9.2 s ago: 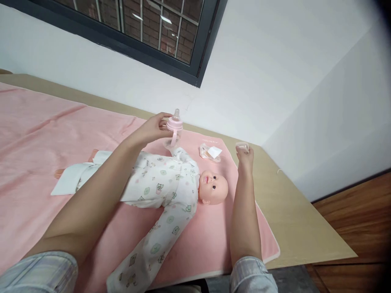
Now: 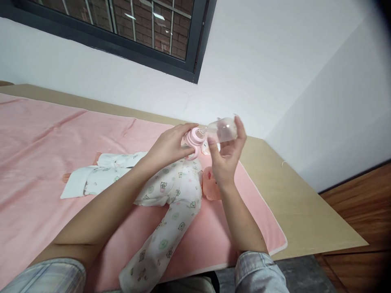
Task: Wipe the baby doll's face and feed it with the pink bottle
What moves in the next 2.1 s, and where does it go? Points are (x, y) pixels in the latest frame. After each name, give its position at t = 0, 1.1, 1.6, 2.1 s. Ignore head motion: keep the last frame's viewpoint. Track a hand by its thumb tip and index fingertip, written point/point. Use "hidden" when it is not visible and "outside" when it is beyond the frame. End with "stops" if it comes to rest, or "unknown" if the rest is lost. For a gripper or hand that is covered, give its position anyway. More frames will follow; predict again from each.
pink baby bottle: (193, 140) (147, 136) (146, 137) (144, 139)
clear bottle cap: (225, 129) (228, 163) stops
left hand: (193, 148)/(201, 128) (149, 141)/(148, 126) unknown
right hand: (212, 140)/(240, 114) (228, 159)/(234, 155) (229, 158)/(234, 156) (236, 156)/(237, 154)

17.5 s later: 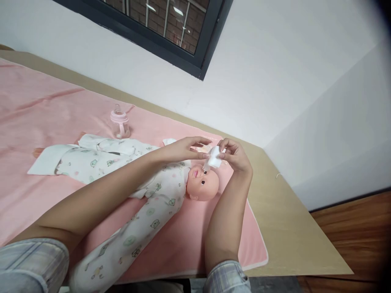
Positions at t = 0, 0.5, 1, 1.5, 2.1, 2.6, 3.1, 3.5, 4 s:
white wipe: (214, 157) (196, 164) (196, 152) (190, 167) (188, 173) (188, 172) (190, 167) (193, 165) (195, 164)
left hand: (210, 157)/(213, 145) (198, 167)/(196, 166) (203, 155)/(205, 152) (196, 169)/(187, 166) (192, 175)/(188, 175) (190, 173)/(186, 171) (189, 169)/(188, 169) (190, 167)/(190, 168) (191, 165)/(190, 168)
right hand: (218, 156)/(221, 151) (210, 159)/(209, 150) (206, 155)/(200, 152) (212, 148)/(209, 147) (205, 154)/(205, 155) stops

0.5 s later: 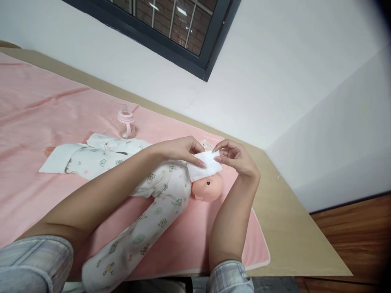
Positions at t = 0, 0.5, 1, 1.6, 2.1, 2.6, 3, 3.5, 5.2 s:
white wipe: (205, 165) (205, 154) (198, 168) (195, 174) (195, 172) (197, 168) (200, 166) stops
left hand: (206, 168)/(203, 167) (211, 156)/(212, 153) (203, 170)/(193, 167) (198, 176)/(194, 175) (196, 174)/(192, 172) (195, 170)/(194, 170) (196, 168)/(196, 169) stops
right hand: (217, 160)/(216, 152) (213, 157)/(207, 154) (216, 149)/(213, 149) (209, 155)/(209, 156) stops

